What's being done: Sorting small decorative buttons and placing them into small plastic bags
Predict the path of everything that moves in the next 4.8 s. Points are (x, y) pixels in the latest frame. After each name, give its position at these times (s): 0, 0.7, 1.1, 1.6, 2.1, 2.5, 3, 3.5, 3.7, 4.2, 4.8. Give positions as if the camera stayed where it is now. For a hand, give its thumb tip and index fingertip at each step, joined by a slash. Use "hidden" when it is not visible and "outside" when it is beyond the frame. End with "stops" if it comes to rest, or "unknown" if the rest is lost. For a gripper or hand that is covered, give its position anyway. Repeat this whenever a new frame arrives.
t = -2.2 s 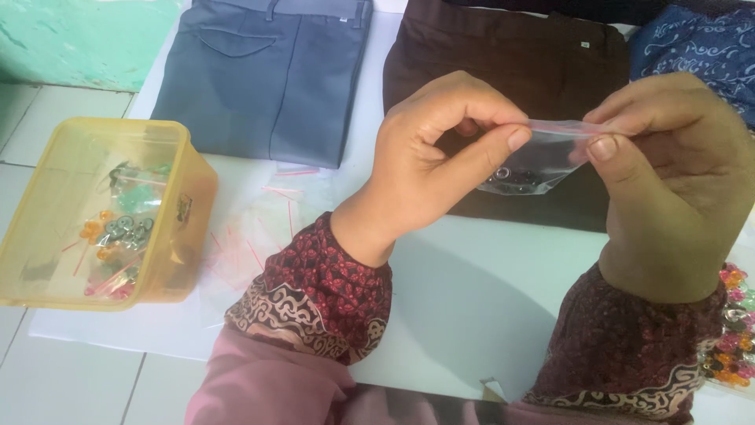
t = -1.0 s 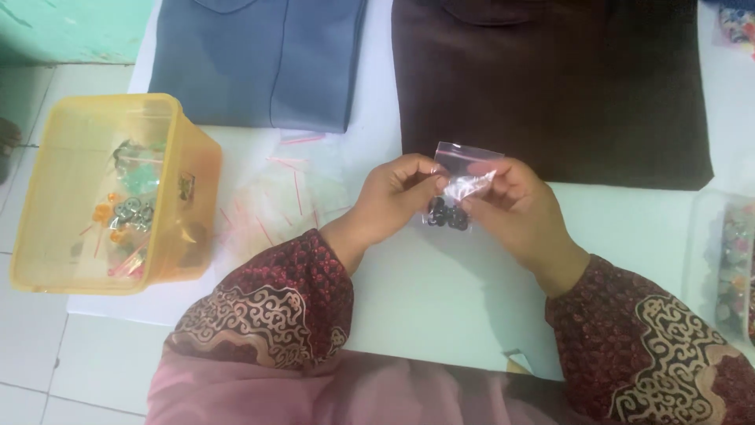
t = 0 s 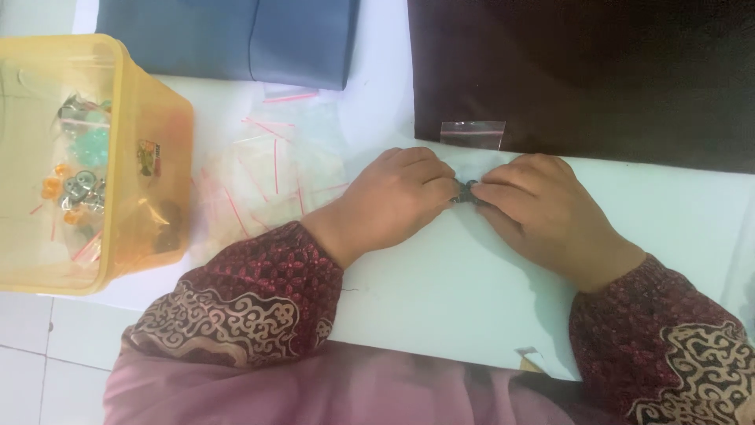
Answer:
small zip bag of black buttons: (471, 165) (474, 185) (472, 191) (473, 190) (479, 187) (477, 190) (474, 199) (472, 194) (471, 194) (469, 192) (467, 201)
left hand: (451, 193)/(451, 192) (457, 231)/(463, 215) (450, 238)/(462, 209) (441, 236)/(457, 208) (461, 213)/(455, 220) (467, 220)/(457, 220) (444, 244)/(472, 203) (445, 237)/(453, 206) (441, 234)/(447, 208) (433, 234)/(438, 216) (440, 237)/(447, 218)
right hand: (478, 206)/(475, 193) (486, 234)/(476, 216) (485, 243)/(475, 208) (485, 241)/(478, 207) (479, 248)/(478, 207) (489, 215)/(490, 214) (487, 259)/(486, 222) (487, 247)/(489, 217) (486, 249)/(490, 217) (478, 259)/(482, 203) (493, 232)/(480, 217)

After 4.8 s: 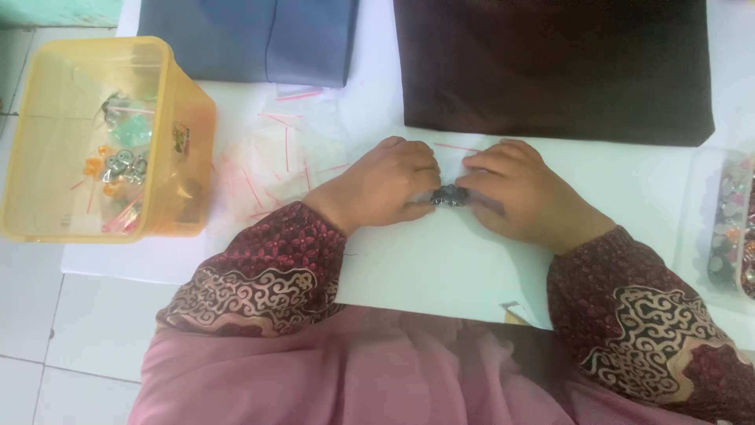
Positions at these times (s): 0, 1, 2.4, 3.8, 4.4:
small zip bag of black buttons: (452, 174) (457, 213) (412, 293) (266, 230) (106, 194)
left hand: (430, 205)/(436, 189) (442, 293)/(435, 244) (370, 312)/(376, 312) (147, 301)/(155, 285) outside
right hand: (475, 200)/(464, 188) (473, 209)/(477, 191) (414, 300)/(415, 304) (243, 274)/(232, 233) (111, 161)/(80, 134)

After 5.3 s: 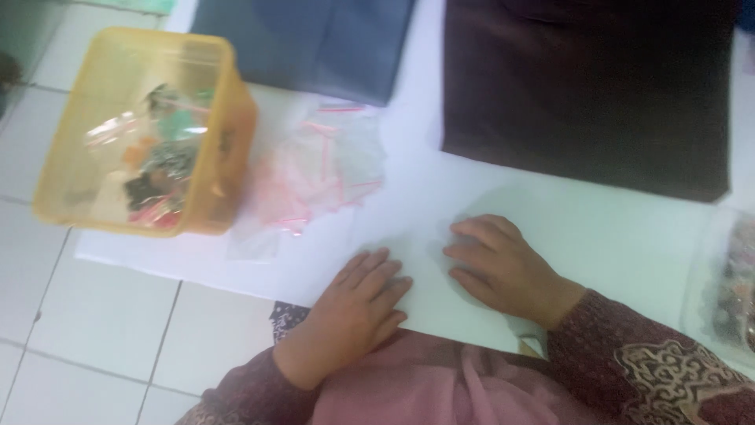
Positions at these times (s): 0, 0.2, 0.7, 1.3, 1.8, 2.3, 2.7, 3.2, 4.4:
left hand: (404, 315)/(408, 283) (441, 324)/(453, 288) (565, 330)/(560, 324) (683, 344)/(732, 338) (684, 323)/outside (678, 320)/(747, 330) (678, 321)/(721, 315) (519, 250)/(535, 240) (673, 359)/(718, 348)
right hand: (454, 272)/(449, 256) (507, 287)/(504, 271) (678, 344)/(677, 329) outside outside outside outside (569, 270)/(559, 269) outside

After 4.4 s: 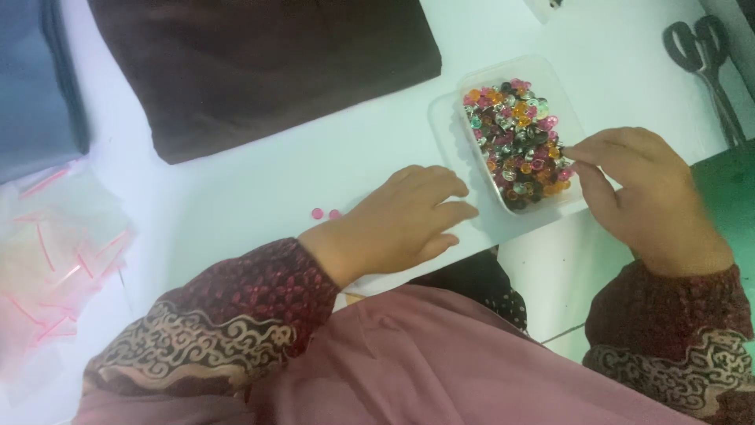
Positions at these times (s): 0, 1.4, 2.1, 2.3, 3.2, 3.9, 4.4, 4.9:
pink button: hidden hidden (502, 178) (519, 178) (315, 210) (313, 216) hidden hidden
left hand: (451, 240)/(471, 212) (506, 155)/(504, 161) (500, 178)/(498, 175) (511, 175)/(507, 178) (294, 203)/(289, 206) (305, 208)/(302, 193) (456, 161)/(461, 153) (528, 109)/(522, 115)
right hand: (582, 161)/(565, 155) (556, 154)/(549, 157) (551, 166)/(552, 166) (555, 157)/(549, 161) (313, 195)/(314, 199) (348, 194)/(339, 199) (573, 120)/(561, 103) (569, 123)/(560, 112)

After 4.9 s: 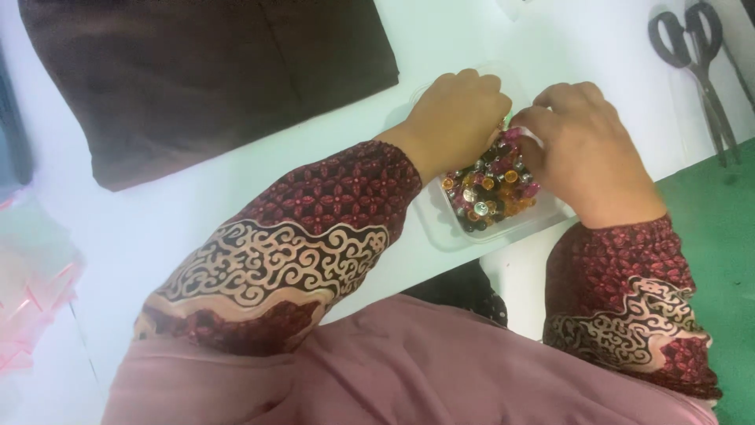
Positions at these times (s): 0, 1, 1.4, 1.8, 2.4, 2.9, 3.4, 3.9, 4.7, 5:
pink button: hidden (271, 184) (256, 213) (256, 213) hidden hidden hidden hidden hidden hidden
pink button: (513, 133) (314, 234) (274, 205) (267, 217) hidden hidden hidden hidden hidden hidden
left hand: (490, 120)/(485, 126) (265, 192)/(262, 193) (244, 221)/(240, 215) (218, 216)/(244, 217) (284, 248)/(290, 241) (450, 169)/(447, 176) (449, 152)/(446, 167) (454, 156)/(452, 168) (478, 149)/(471, 163) (374, 190)/(367, 195)
right hand: (530, 138)/(520, 126) (319, 224)/(324, 232) (274, 205)/(273, 205) (277, 220)/(262, 220) (358, 231)/(351, 231) (535, 158)/(507, 159) (513, 162)/(506, 161) (515, 164)/(504, 152) (510, 163)/(505, 149) (513, 148)/(512, 143)

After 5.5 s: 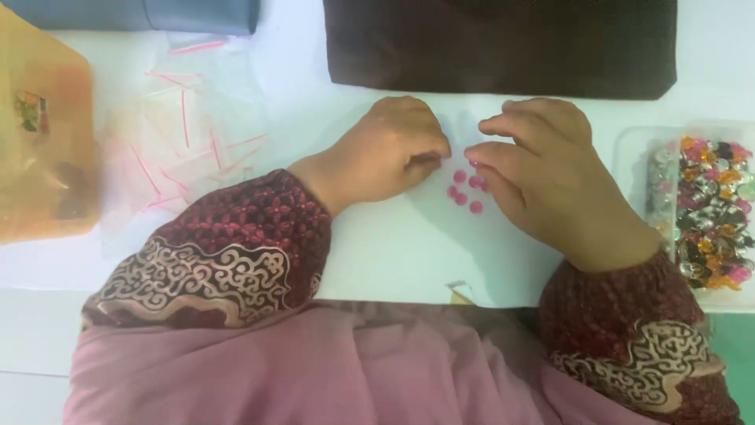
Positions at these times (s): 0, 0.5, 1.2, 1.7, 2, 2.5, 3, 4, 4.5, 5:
pink button: hidden hidden hidden hidden hidden hidden hidden hidden (703, 206) (482, 181)
pink button: hidden hidden hidden hidden hidden hidden hidden hidden (734, 244) (523, 199)
left hand: (442, 158)/(443, 162) (442, 162)/(439, 168) (443, 171)/(434, 176) (433, 177)/(451, 173) (439, 168)/(445, 169) (440, 178)/(453, 169) (529, 223)/(539, 222) (662, 198)/(665, 209) (695, 201)/(682, 204) (479, 184)/(480, 176)
right hand: (482, 165)/(476, 162) (478, 169)/(464, 159) (494, 190)/(471, 164) (486, 191)/(464, 177) (481, 187)/(465, 179) (489, 181)/(465, 177) (612, 242)/(606, 230) (730, 252)/(724, 257) (743, 250)/(734, 255) (527, 201)/(530, 201)

